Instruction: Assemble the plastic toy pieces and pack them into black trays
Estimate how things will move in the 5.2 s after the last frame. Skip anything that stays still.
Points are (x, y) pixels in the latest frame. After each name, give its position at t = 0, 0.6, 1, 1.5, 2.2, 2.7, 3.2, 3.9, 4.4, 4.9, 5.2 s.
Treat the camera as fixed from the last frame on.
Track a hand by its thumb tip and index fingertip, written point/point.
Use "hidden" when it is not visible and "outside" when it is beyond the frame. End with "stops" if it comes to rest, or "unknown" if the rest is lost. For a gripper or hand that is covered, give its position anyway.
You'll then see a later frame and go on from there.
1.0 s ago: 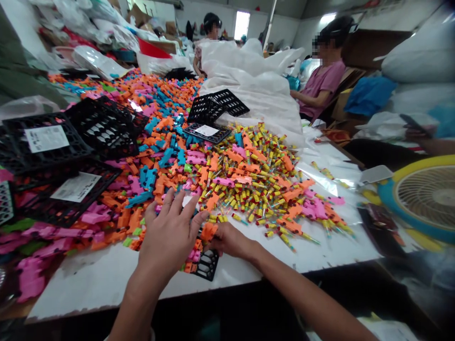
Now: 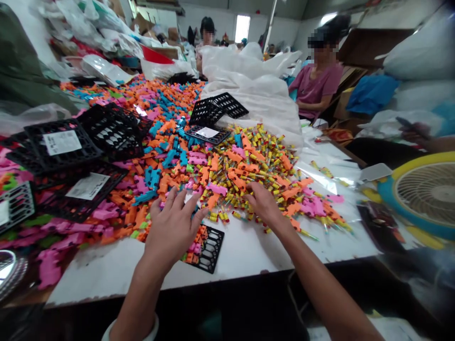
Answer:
black slotted tray: (200, 247) (197, 247) (199, 251) (201, 246) (200, 247) (201, 245) (202, 244) (196, 237) stops
orange plastic toy: (238, 182) (204, 223) hidden hidden hidden hidden hidden hidden hidden hidden hidden
pink plastic toy: (217, 189) (217, 189) (217, 189) (216, 206) (211, 212) (212, 206) hidden hidden hidden hidden hidden
orange plastic toy: hidden hidden hidden hidden hidden hidden hidden (245, 187) (209, 245) (206, 253) (206, 253)
right hand: (243, 197)/(242, 194) (208, 236)/(204, 234) (232, 197)/(229, 195) (210, 225)/(208, 221) (212, 228)/(211, 226) (208, 227)/(216, 225) (207, 231)/(203, 232) (235, 205)/(236, 203) (209, 256)/(204, 253) (294, 227)/(292, 220) (286, 214)/(285, 214)

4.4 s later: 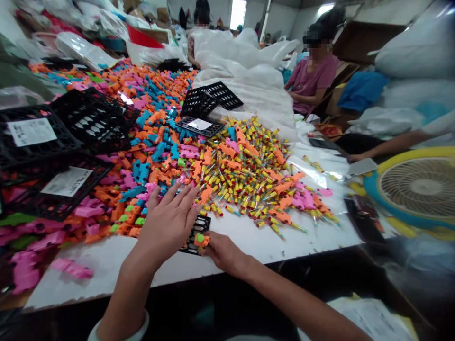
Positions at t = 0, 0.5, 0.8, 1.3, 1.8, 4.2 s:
orange plastic toy: (202, 241) (198, 249) (198, 249) (198, 249) (198, 249) hidden
orange plastic toy: (282, 216) (282, 216) (283, 209) (215, 220) (194, 234) hidden
right hand: (203, 250)/(198, 248) (287, 220)/(286, 214) (280, 207)/(279, 207) (202, 240)/(205, 236) (199, 249)/(202, 247) unknown

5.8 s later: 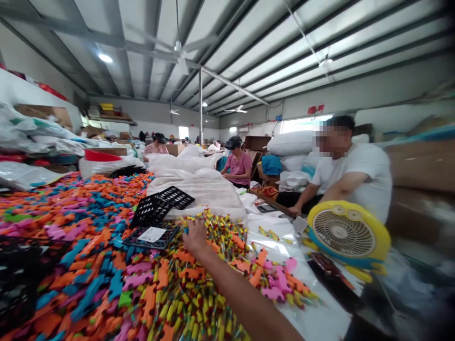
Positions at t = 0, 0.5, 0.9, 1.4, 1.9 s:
blue plastic toy: (186, 230) (185, 254) (171, 324) outside outside
orange plastic toy: hidden hidden hidden outside (213, 305)
right hand: (183, 235)/(186, 225) (179, 279)/(175, 277) outside outside (224, 317)/(218, 299)

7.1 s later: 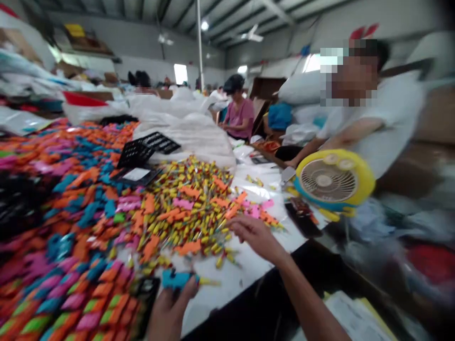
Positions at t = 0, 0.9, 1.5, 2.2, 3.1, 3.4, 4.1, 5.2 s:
black slotted tray: (96, 308) (96, 308) (98, 316) (105, 310) (110, 327) (102, 336) (107, 332) (104, 333)
blue plastic toy: (178, 279) (162, 276) (154, 273) (140, 297) (133, 321) stops
orange plastic toy: (189, 248) (189, 248) (189, 248) (189, 248) (180, 240) (165, 271) hidden hidden
pink plastic toy: (183, 204) (183, 204) (183, 204) (183, 204) (183, 204) (183, 204) (183, 204) (167, 267)
left hand: (196, 280)/(192, 288) outside (132, 288)/(129, 255) (131, 286)/(131, 252) (143, 286)/(140, 252) (142, 288)/(143, 254) (145, 288)/(143, 252) (146, 288)/(144, 252)
right hand: (234, 225)/(228, 227) (154, 303)/(163, 297) (146, 303)/(150, 299) (157, 301)/(147, 309) (183, 267)/(186, 258) (148, 310)/(157, 296) (194, 219)/(191, 217) (154, 303)/(159, 297)

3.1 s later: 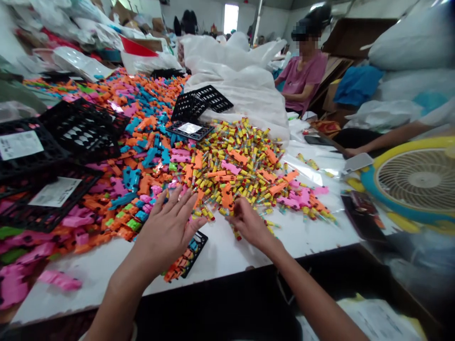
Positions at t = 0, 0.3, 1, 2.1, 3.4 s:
black slotted tray: (174, 244) (170, 249) (173, 248) (171, 248) (168, 255)
orange plastic toy: (227, 196) (211, 218) hidden hidden hidden
pink plastic toy: (230, 168) (230, 168) (230, 168) (213, 215) (197, 270)
left hand: (202, 224)/(196, 195) (202, 225)/(198, 198) (203, 226)/(199, 196) (205, 226)/(199, 196) (101, 263)/(123, 232)
right hand: (227, 220)/(230, 213) (197, 242)/(202, 235) (240, 180)/(236, 179) (202, 239)/(204, 236) unknown

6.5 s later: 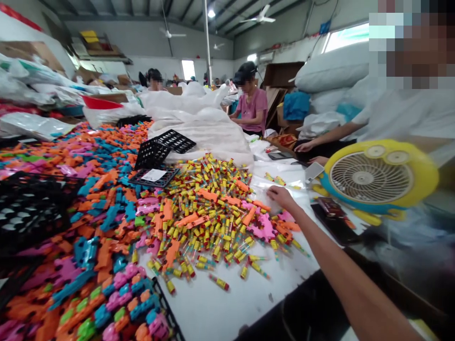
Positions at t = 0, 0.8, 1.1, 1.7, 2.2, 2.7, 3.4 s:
clear plastic bag: (266, 194) (191, 201) (113, 264) (115, 282) (131, 253) (117, 259) (52, 286)
right hand: (268, 192)/(271, 195) (190, 193)/(202, 201) (125, 245)/(148, 245) (121, 240)/(132, 243) (173, 218)/(163, 218) (173, 233)/(166, 216) (93, 261)/(58, 253)

